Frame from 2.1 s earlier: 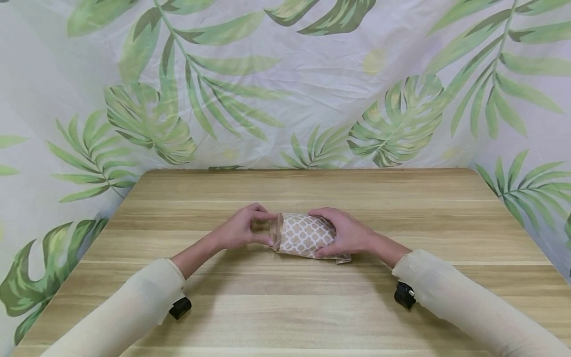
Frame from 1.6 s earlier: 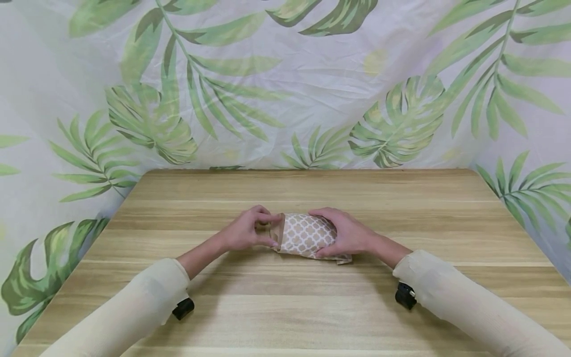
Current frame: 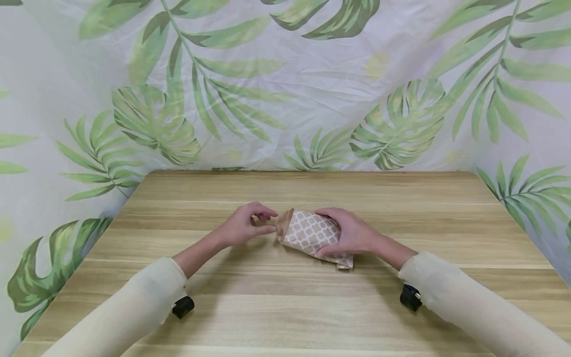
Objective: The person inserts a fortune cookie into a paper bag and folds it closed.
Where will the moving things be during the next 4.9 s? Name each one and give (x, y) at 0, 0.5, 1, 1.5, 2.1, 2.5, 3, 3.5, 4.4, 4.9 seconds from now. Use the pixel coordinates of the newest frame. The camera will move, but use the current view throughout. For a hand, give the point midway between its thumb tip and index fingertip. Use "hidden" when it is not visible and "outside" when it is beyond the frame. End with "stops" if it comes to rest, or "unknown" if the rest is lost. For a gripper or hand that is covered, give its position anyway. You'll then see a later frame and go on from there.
patterned brown paper bag: (312, 235) (316, 238) (318, 237) (312, 233) (312, 217) (312, 215) (314, 218) (314, 220) stops
left hand: (266, 223) (263, 223) (272, 223) (283, 219) (288, 205) (288, 204) (292, 204) (293, 204) (298, 201) (298, 200)
right hand: (306, 231) (313, 226) (318, 223) (316, 219) (315, 206) (316, 207) (314, 210) (314, 208) (311, 204) (313, 202)

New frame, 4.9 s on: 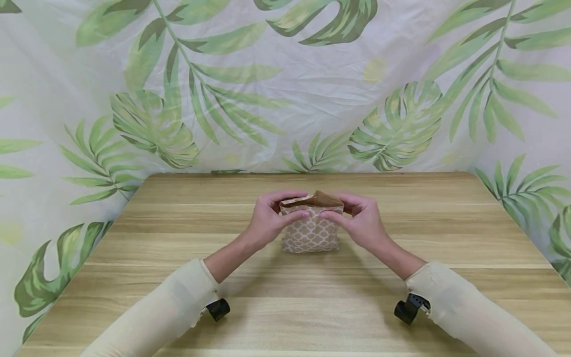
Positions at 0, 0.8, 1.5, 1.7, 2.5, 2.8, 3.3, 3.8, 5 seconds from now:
patterned brown paper bag: (311, 226) (311, 229) (311, 234) (311, 236) (309, 240) (309, 241) (310, 242) (314, 239) (312, 237)
left hand: (296, 204) (295, 204) (293, 203) (292, 204) (287, 202) (286, 204) (283, 207) (277, 211) (293, 209)

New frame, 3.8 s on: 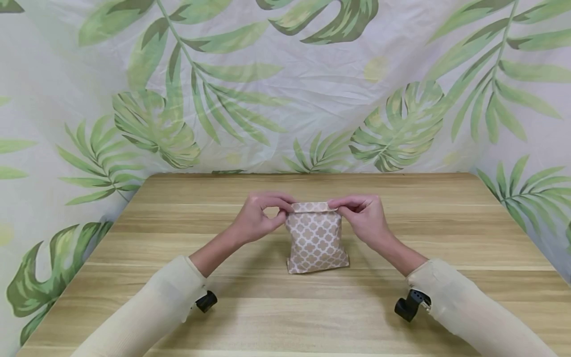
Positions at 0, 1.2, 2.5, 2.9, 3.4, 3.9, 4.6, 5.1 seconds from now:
left hand: (279, 211) (295, 209) (302, 208) (296, 208) (290, 209) (296, 211) (315, 208) (315, 208)
right hand: (322, 205) (323, 207) (306, 209) (308, 209) (320, 210) stops

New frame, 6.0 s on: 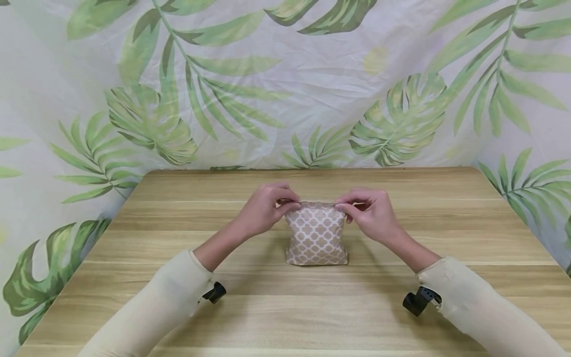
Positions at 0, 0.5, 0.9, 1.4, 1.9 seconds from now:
patterned brown paper bag: (317, 234) (317, 235) (316, 241) (314, 246) (314, 247)
left hand: (290, 206) (287, 206) (287, 209) (286, 213) (285, 217)
right hand: (325, 205) (327, 205) (322, 208) (317, 213) (316, 216)

